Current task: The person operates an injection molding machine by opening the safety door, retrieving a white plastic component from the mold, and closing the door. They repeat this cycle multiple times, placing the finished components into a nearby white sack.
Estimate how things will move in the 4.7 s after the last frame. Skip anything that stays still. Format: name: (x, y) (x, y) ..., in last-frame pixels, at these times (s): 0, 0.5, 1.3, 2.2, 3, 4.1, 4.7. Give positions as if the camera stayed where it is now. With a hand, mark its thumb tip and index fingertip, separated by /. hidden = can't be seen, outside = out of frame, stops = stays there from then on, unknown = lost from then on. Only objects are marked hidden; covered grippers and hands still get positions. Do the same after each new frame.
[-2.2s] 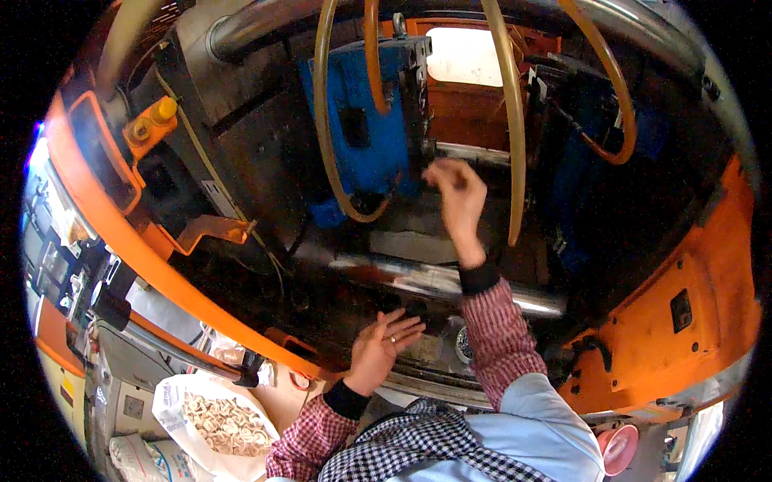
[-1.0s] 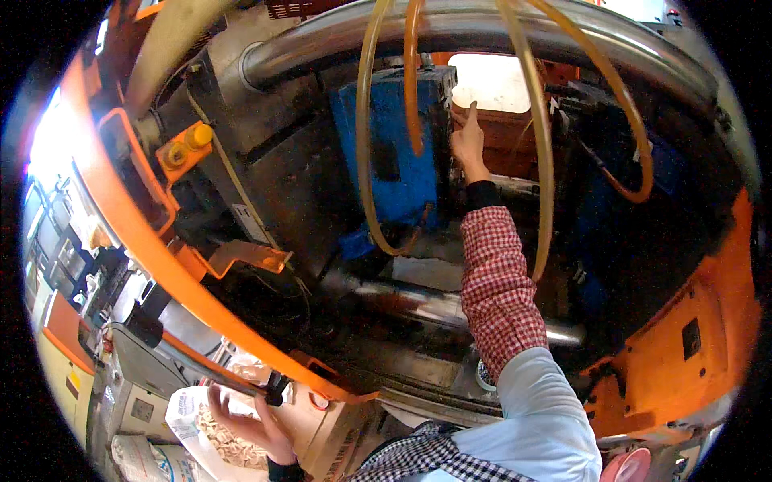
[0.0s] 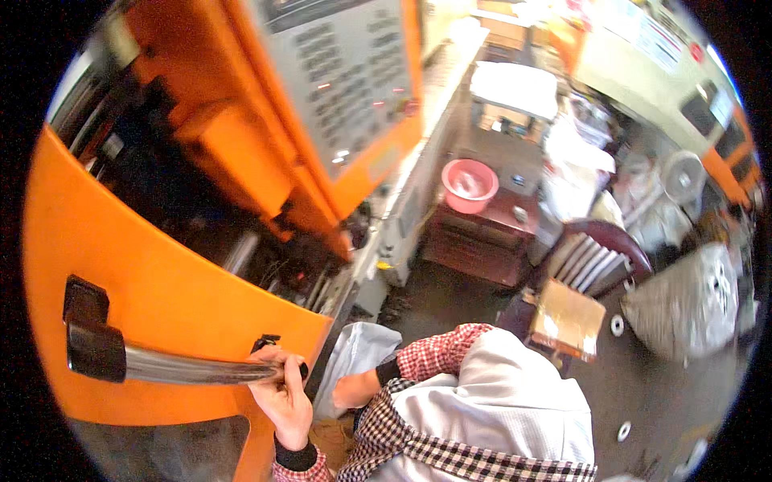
orange sliding safety door: (157, 325) (233, 222) outside stops
left hand: (287, 360)/(271, 351) (333, 236)/(313, 226) (348, 456)/(346, 455) outside outside outside outside
right hand: (349, 404)/(347, 401) (346, 366)/(348, 364) (340, 445)/(331, 448) outside outside outside outside

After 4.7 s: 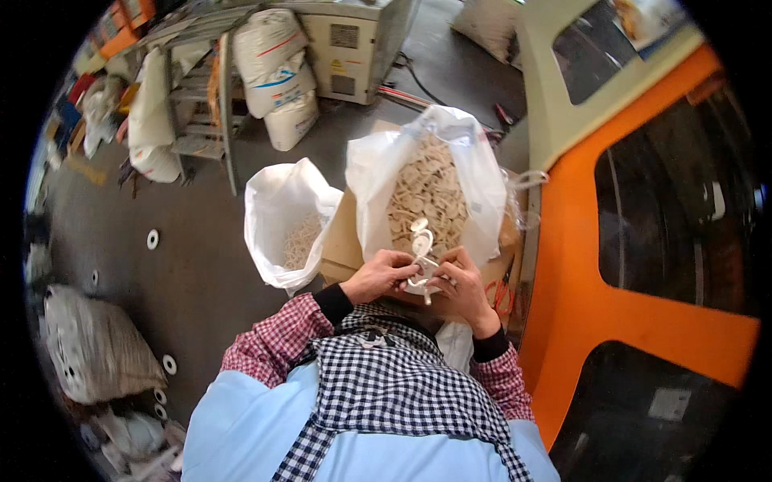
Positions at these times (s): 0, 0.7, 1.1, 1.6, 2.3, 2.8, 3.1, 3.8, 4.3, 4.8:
white plastic sprue with discs: (422, 259) (415, 251) (409, 253) (403, 226) (401, 217) (418, 246) (425, 239) (400, 237) (396, 261) (391, 277)
left hand: (419, 267)/(423, 273) (408, 254)/(414, 259) (401, 261)/(408, 264) (393, 246)/(395, 242) (391, 241)/(393, 234) (391, 260)/(399, 252) (397, 256)/(395, 244) (396, 255)/(396, 250) (397, 266)/(402, 268) (394, 284)/(402, 284)
right hand: (435, 279)/(437, 270) (423, 284)/(425, 256) (426, 274)/(426, 267) (435, 227)/(436, 232) (445, 233)/(448, 237) (432, 234)/(430, 218) (419, 246)/(432, 220) (434, 233)/(443, 233) (407, 285)/(405, 266) (400, 302)/(400, 283)

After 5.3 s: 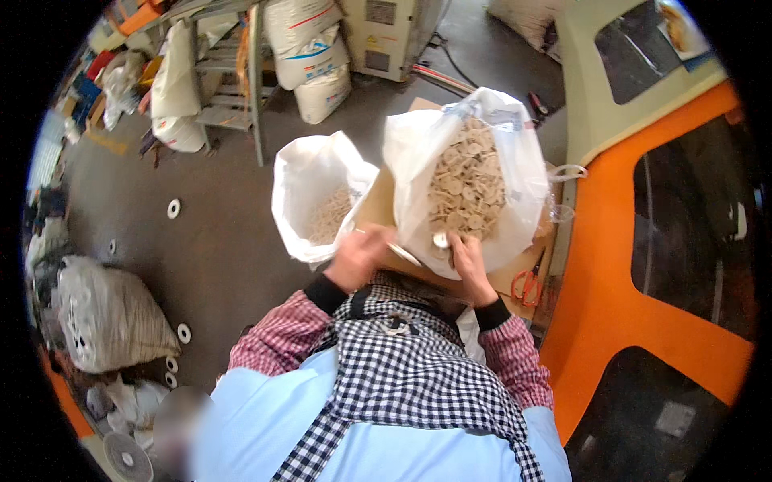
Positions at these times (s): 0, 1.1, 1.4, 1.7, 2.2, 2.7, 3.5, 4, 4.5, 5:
orange sliding safety door: (645, 316) (645, 316) (645, 316) (645, 316) (645, 316) (645, 316) (683, 416) (723, 232) (695, 176) (693, 153)
white plastic sprue with discs: hidden hidden hidden hidden hidden hidden hidden hidden (661, 443) (684, 402)
left hand: (381, 249)/(389, 233) (438, 235)/(438, 231) (441, 229)/(440, 226) (442, 208)/(449, 216) (462, 233)/(468, 233) (498, 205)/(509, 188) (541, 466)/(568, 468) (595, 400)/(599, 394) (615, 359)/(622, 345) (620, 340)/(617, 337)
right hand: (450, 235)/(446, 250) (488, 175)/(494, 170) (485, 167)/(491, 164) (454, 220)/(457, 213) (469, 259)/(493, 241) outside outside (601, 453)/(606, 449) (641, 443)/(642, 437) (676, 422)/(676, 414)

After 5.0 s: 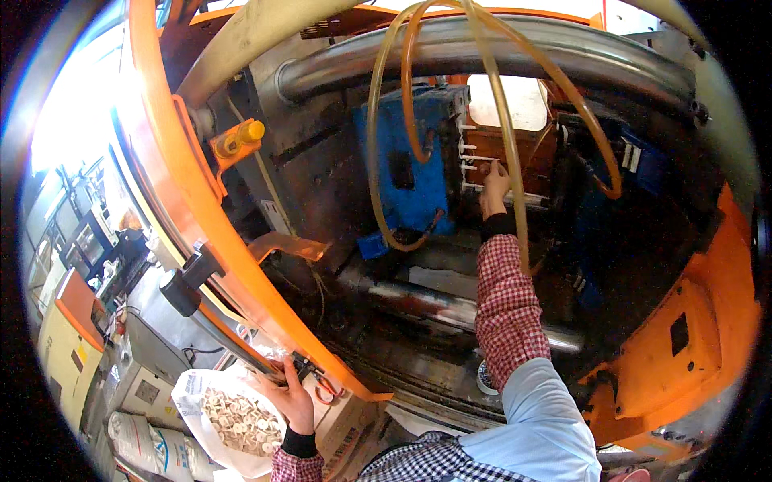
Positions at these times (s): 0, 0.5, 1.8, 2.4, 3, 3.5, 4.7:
orange sliding safety door: (193, 247) (197, 259) (298, 304) stops
white plastic sprue with discs: (472, 157) (473, 157) hidden (429, 455) (429, 455) (429, 455) (428, 461)
left hand: (285, 359)/(281, 363) (289, 364)/(283, 362) (370, 448)/(368, 449) (364, 466)/(365, 469) outside outside outside
right hand: (495, 159)/(487, 163) (497, 158)/(492, 160) (455, 397)/(457, 392) (423, 424)/(422, 423) (422, 462)/(425, 460) outside (426, 473)/(427, 470)

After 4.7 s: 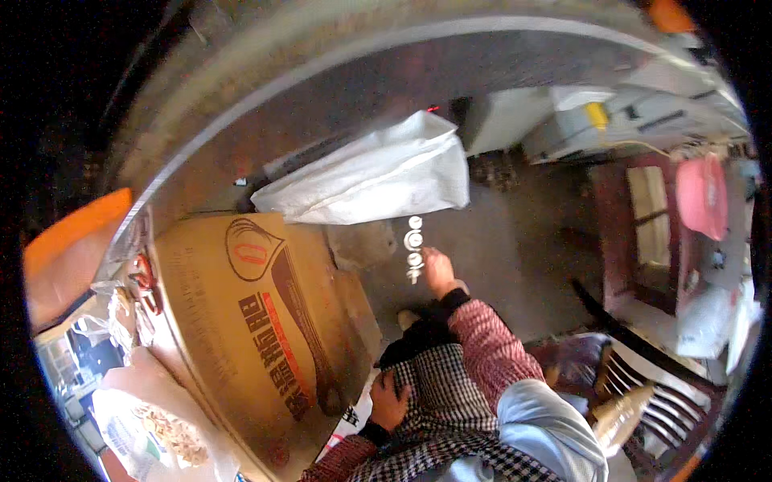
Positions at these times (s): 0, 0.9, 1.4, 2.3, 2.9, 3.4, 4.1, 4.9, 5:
white plastic sprue with discs: (415, 247) outside hidden (148, 475) hidden hidden hidden hidden hidden
left hand: (409, 388)/(389, 372) outside unknown

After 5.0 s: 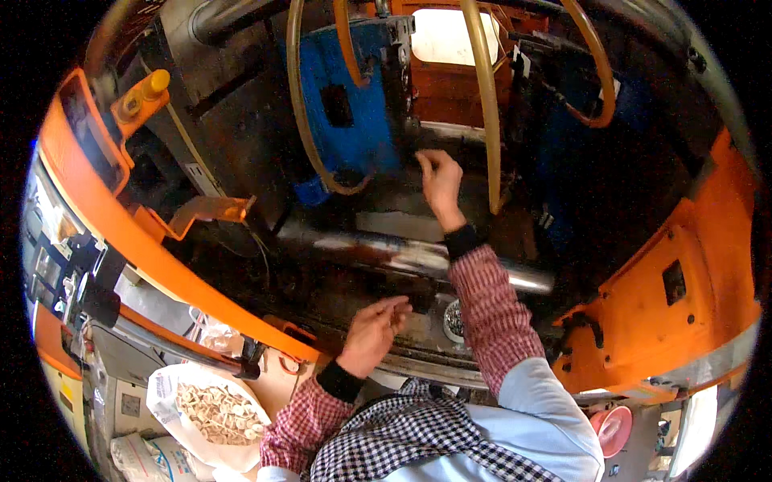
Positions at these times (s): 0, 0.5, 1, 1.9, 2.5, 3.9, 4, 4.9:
small metal inserts: (396, 316) (386, 325) (386, 316) (389, 303) (371, 320) (386, 304) (384, 302) (379, 324)
left hand: (393, 307)/(404, 300) (384, 318)/(397, 315) (388, 314)/(395, 307) (384, 285)/(395, 291) (367, 305)/(379, 307) (376, 284)/(391, 297) (372, 282)/(394, 291) (376, 303)/(393, 310)
right hand: (423, 157)/(424, 156) (413, 125)/(419, 127) (421, 136)/(421, 120) (406, 279)/(403, 273) (408, 102)/(410, 101) (391, 297)/(392, 287) (404, 258)/(403, 253) (411, 81)/(423, 67)

